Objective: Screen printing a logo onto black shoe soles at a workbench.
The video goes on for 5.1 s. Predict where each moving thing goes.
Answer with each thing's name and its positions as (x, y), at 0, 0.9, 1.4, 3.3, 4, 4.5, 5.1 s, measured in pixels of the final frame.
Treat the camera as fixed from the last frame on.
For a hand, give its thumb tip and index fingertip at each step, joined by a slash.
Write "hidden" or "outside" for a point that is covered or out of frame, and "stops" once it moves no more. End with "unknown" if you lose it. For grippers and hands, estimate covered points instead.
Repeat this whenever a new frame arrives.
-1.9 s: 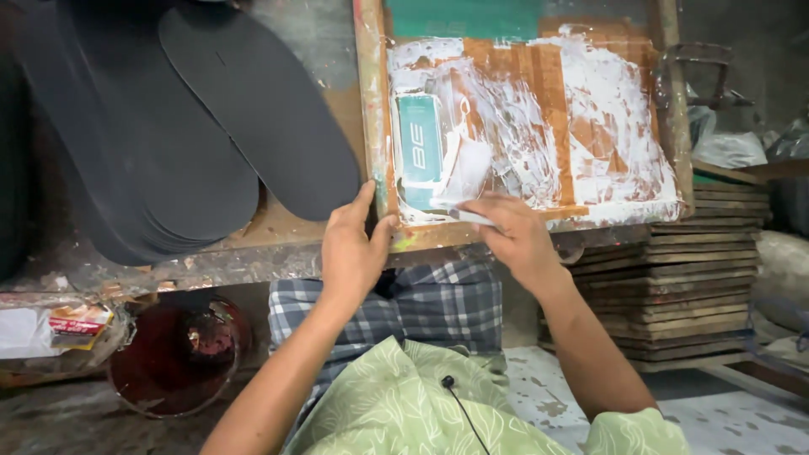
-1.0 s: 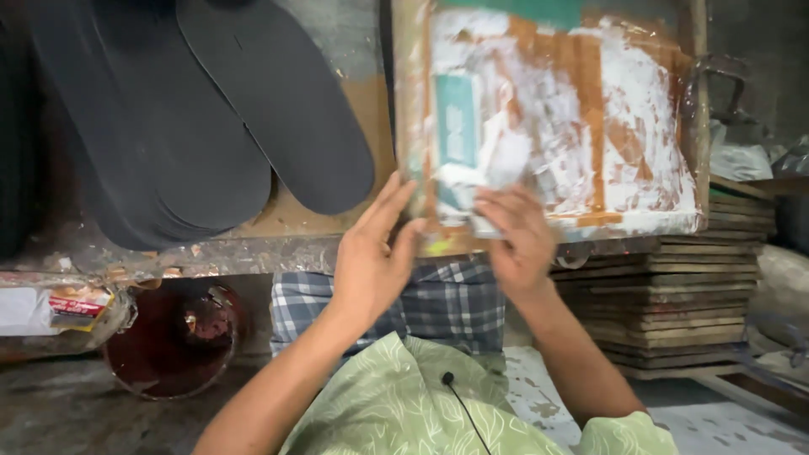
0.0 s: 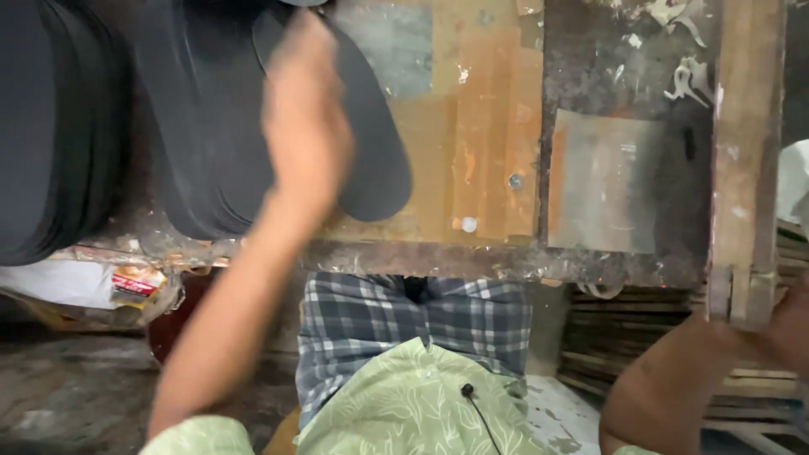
wooden screen printing frame: (748, 139) (772, 215) (609, 131) hidden (740, 177) (737, 212) (601, 130)
small ink-covered squeegee: (796, 183) outside (536, 220) hidden outside outside (524, 224)
black shoe sole: (348, 120) (482, 96) (443, 67) (331, 32) hidden hidden hidden
black shoe sole: hidden hidden hidden hidden (420, 128) (481, 98) (463, 82)
left hand: (321, 92)/(323, 56) (475, 222)/(509, 193) (460, 212)/(450, 175) outside/(258, 18) (501, 244)/(476, 181) (530, 245)/(521, 174) (459, 207)/(436, 175)
right hand: (769, 278)/(792, 246) outside (560, 248)/(551, 214) unknown

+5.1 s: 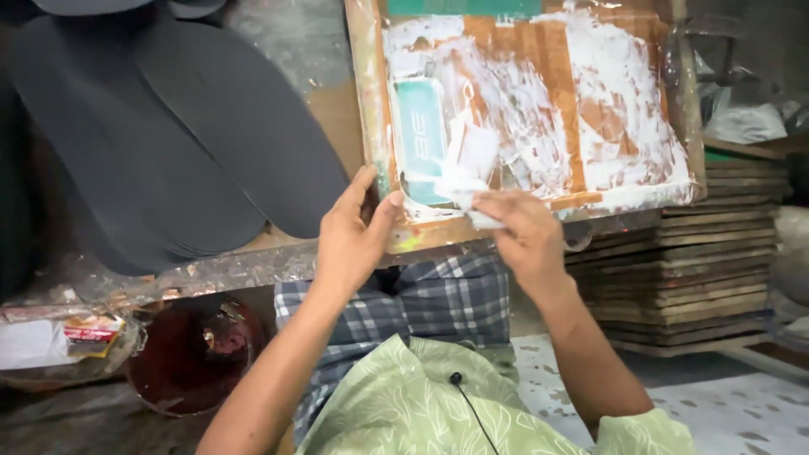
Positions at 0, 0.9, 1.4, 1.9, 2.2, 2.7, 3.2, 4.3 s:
wooden screen printing frame: (527, 95) (512, 87) (662, 104) (669, 106) (672, 107) (656, 145) (584, 111) (502, 97)
small ink-covered squeegee: (470, 202) (442, 201) (759, 148) (742, 127) (737, 120) (725, 160) (615, 193) (414, 198)
black shoe sole: (382, 66) (333, 38) (402, 81) hidden hidden hidden hidden hidden
black shoe sole: (243, 129) (243, 129) (243, 129) (243, 129) (235, 125) (409, 63) (403, 91) hidden
left hand: (400, 197)/(375, 166) (395, 207)/(378, 165) (380, 106)/(371, 97) unknown
right hand: (503, 223)/(484, 197) (469, 217)/(447, 192) (765, 216)/(775, 187) unknown

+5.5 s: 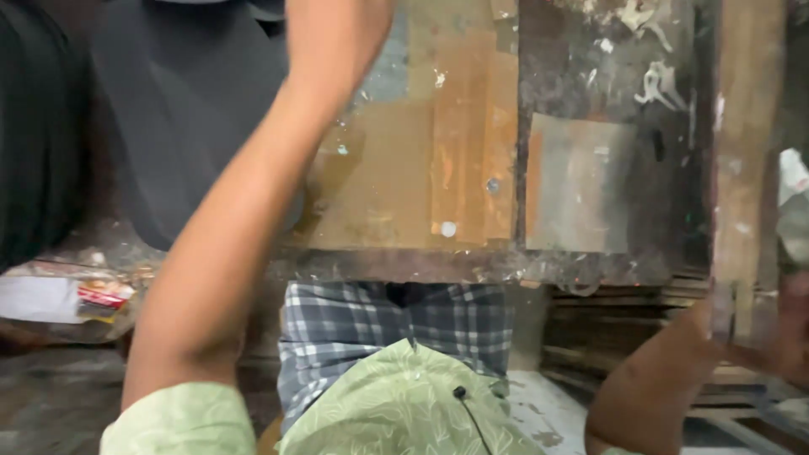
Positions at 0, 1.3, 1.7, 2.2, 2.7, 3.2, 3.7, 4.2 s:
wooden screen printing frame: (748, 152) (711, 187) (725, 206) (678, 181) (553, 152) (539, 144) (538, 144) (545, 143)
small ink-covered squeegee: (796, 190) (779, 203) (793, 223) (744, 224) (505, 126) (508, 213) (454, 253) (467, 126)
black shoe sole: hidden (351, 109) (478, 86) (456, 120) hidden hidden hidden hidden
right hand: (739, 260)/(743, 236) (800, 258)/outside outside (749, 263)/(774, 241) (515, 137)/(504, 115) (497, 227)/(515, 196) (471, 270)/(455, 247) (475, 142)/(461, 124)

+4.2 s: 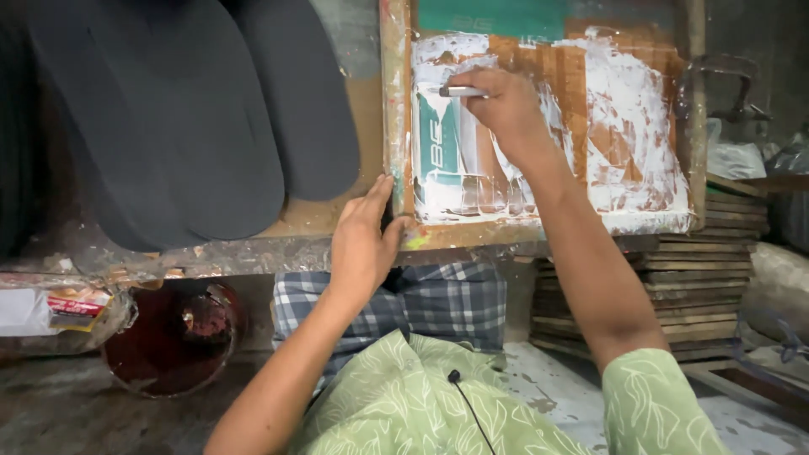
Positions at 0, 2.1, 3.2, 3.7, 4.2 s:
wooden screen printing frame: (544, 107) (734, 151) (591, 126) (553, 115) (543, 113)
small ink-covered squeegee: (461, 92) (797, 175) (543, 196) (471, 138) (447, 221)
black shoe sole: (301, 91) (342, 85) (423, 90) hidden hidden
left hand: (406, 221)/(387, 176) (372, 185)/(390, 151) (452, 211)/(442, 168) (412, 221)/(392, 176) (408, 216)/(391, 175)
right hand: (470, 110)/(455, 90) (801, 228)/(789, 186) (566, 230)/(561, 195) (486, 151)/(474, 132) (467, 235)/(446, 209)

